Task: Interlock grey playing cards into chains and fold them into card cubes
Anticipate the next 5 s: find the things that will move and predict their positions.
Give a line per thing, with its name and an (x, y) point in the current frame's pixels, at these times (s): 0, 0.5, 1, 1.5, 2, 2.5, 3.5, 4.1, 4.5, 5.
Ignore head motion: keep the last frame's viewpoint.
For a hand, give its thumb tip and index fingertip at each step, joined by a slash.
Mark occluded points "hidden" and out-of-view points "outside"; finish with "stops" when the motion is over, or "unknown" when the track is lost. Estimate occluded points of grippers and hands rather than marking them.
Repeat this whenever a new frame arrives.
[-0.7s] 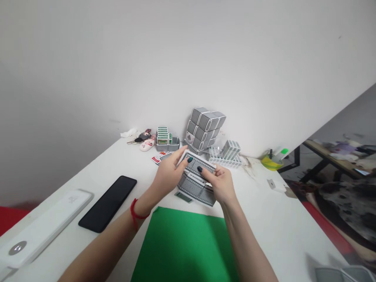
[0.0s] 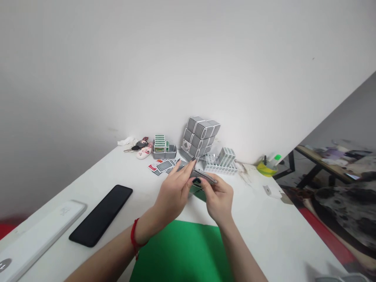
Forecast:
chain of interlocked grey playing cards: (200, 183) (195, 194) (193, 193) (194, 193) (195, 196) (195, 196) (199, 195) (203, 178) (198, 176) (195, 173)
left hand: (191, 179)/(198, 161) (192, 176)/(196, 186) (187, 176)/(191, 177) (187, 179)/(183, 175) (187, 182)/(190, 179) (189, 177)/(185, 181) (186, 173)/(180, 184) (191, 171)/(188, 165) (189, 176)/(184, 164) (185, 175)/(184, 175)
right hand: (202, 179)/(198, 177) (196, 181)/(197, 181) (201, 179)/(202, 181) (199, 180)/(199, 181) (196, 182)/(196, 181) (196, 181)/(197, 181) (200, 178)/(200, 177) (212, 169)/(217, 172) (207, 176)/(209, 169) (212, 179)/(210, 179)

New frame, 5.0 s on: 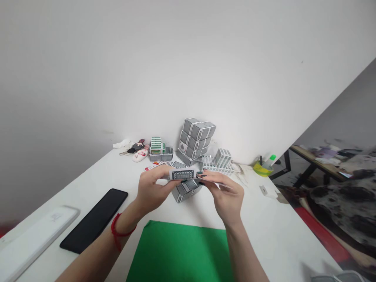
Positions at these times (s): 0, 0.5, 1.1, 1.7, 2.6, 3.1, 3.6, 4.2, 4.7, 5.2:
chain of interlocked grey playing cards: (189, 175) (195, 167) (180, 195) (180, 191) (178, 195) (180, 197) (180, 197) (178, 199) (183, 182) (188, 178)
left hand: (179, 177)/(178, 177) (191, 196)/(196, 187) (183, 187)/(180, 178) (181, 175)/(176, 178) (180, 175)/(184, 172) (180, 188)/(190, 169) (178, 188)/(188, 169) (178, 190)/(190, 172) (179, 176)/(174, 170) (179, 183)/(176, 183)
right hand: (206, 181)/(204, 181) (210, 171)/(209, 168) (197, 177)/(198, 186) (194, 182)/(200, 195) (198, 179)/(200, 190) (198, 177)/(202, 189) (195, 175)/(200, 191) (191, 177)/(194, 191) (201, 173)/(200, 186) (205, 179)/(196, 182)

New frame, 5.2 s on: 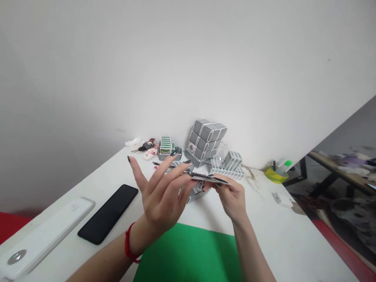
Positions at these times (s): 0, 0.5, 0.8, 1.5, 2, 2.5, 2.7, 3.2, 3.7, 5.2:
chain of interlocked grey playing cards: (200, 179) (200, 177) (196, 189) (190, 194) (191, 197) (193, 191) (191, 198) (188, 198) (191, 210) (186, 192)
left hand: (192, 183)/(188, 184) (186, 180)/(194, 184) (184, 186)/(191, 185) (183, 185)/(193, 183) (188, 179)/(186, 189) (190, 183)/(180, 192) (192, 183)/(183, 195) (190, 181)/(182, 191) (197, 188)/(187, 198) (188, 169)/(180, 185)
right hand: (218, 181)/(208, 183) (221, 180)/(212, 180) (218, 181)/(210, 188) (211, 181)/(212, 194) (207, 178)/(211, 191) (209, 179)/(212, 193) (208, 180)/(207, 192) (205, 196)/(198, 175) (203, 182)/(206, 190) (198, 186)/(200, 170)

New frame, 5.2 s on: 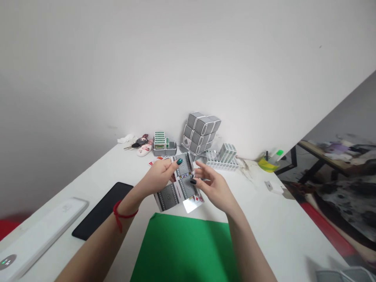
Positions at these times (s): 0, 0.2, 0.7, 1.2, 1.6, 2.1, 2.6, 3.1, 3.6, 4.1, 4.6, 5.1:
chain of interlocked grey playing cards: (181, 186) (183, 192) (202, 177) (201, 181) (200, 181) (198, 166) (196, 173) (195, 174) (195, 175) (196, 184) (204, 175) (207, 172)
four of spades card with grey back: hidden hidden hidden hidden (168, 149) (167, 158) (170, 160) (171, 161) (173, 162) (179, 164) (177, 174) (180, 174)
left hand: (181, 164)/(175, 180) (186, 172)/(176, 187) (161, 164)/(162, 159) (159, 166)/(160, 167) (164, 154)/(164, 148) (170, 160)/(170, 157) (172, 162)/(176, 160) (172, 162)/(176, 161) (172, 164)/(177, 161) (172, 164)/(176, 168) (176, 173)/(178, 175) (176, 173)/(182, 180)
right hand: (192, 180)/(194, 164) (195, 177)/(192, 176) (212, 165)/(214, 166) (210, 167)/(210, 166) (209, 168)/(209, 167) (210, 176)/(205, 170) (210, 179)/(202, 172) (208, 181)/(200, 173) (208, 180)/(201, 173) (207, 178)/(200, 174) (216, 179)/(206, 177) (218, 179)/(211, 178)

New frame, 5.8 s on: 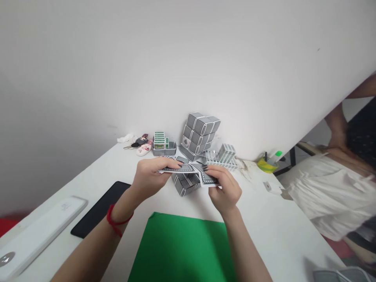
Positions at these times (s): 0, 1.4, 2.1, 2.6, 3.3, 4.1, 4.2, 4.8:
chain of interlocked grey playing cards: (203, 174) (194, 157) (206, 161) (203, 161) (205, 163) (211, 160) (214, 160) (219, 160)
four of spades card with grey back: (178, 168) (166, 166) (173, 169) (172, 169) (172, 170) (176, 167) (180, 165) (182, 164)
left hand: (175, 169)/(179, 171) (173, 160)/(175, 154) (183, 165)/(182, 161) (183, 165)/(180, 161) (184, 166)/(180, 163) (183, 165)/(182, 162) (183, 165)/(184, 165) (183, 164)/(183, 168)
right hand: (215, 181)/(204, 175) (194, 179)/(190, 166) (212, 162)/(212, 156) (208, 164)/(208, 157) (207, 165)/(210, 157) (207, 168)/(209, 157) (210, 166)/(214, 156) (212, 165)/(218, 153)

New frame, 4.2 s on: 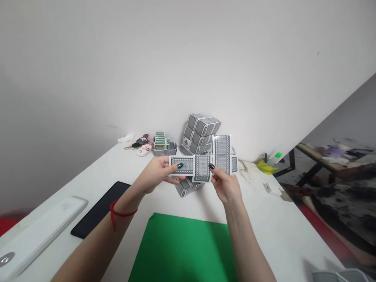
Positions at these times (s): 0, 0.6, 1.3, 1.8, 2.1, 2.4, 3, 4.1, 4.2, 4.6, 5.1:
chain of interlocked grey playing cards: (216, 161) (220, 161) (226, 159) (219, 166) (232, 172) (235, 172) (234, 175) (225, 175) (224, 175) (226, 177) (231, 177)
four of spades card with grey back: (182, 165) (183, 164) (182, 164) (192, 186) (200, 188) (201, 189) (199, 189) (202, 187) (202, 187) stops
left hand: (184, 166)/(185, 165) (184, 165)/(184, 169) (188, 170)/(187, 169) (193, 181)/(201, 184) (195, 188)/(199, 171) (208, 187)/(206, 194) (204, 185)/(202, 192) (206, 185)/(207, 192) (207, 186)/(208, 193) (206, 187)/(207, 194) (205, 191)/(207, 199)
right hand: (211, 167)/(215, 157) (213, 166)/(220, 154) (215, 167)/(219, 156) (229, 165)/(214, 157) (231, 161)/(223, 157) (231, 161)/(222, 162) (224, 164)/(221, 165) unknown

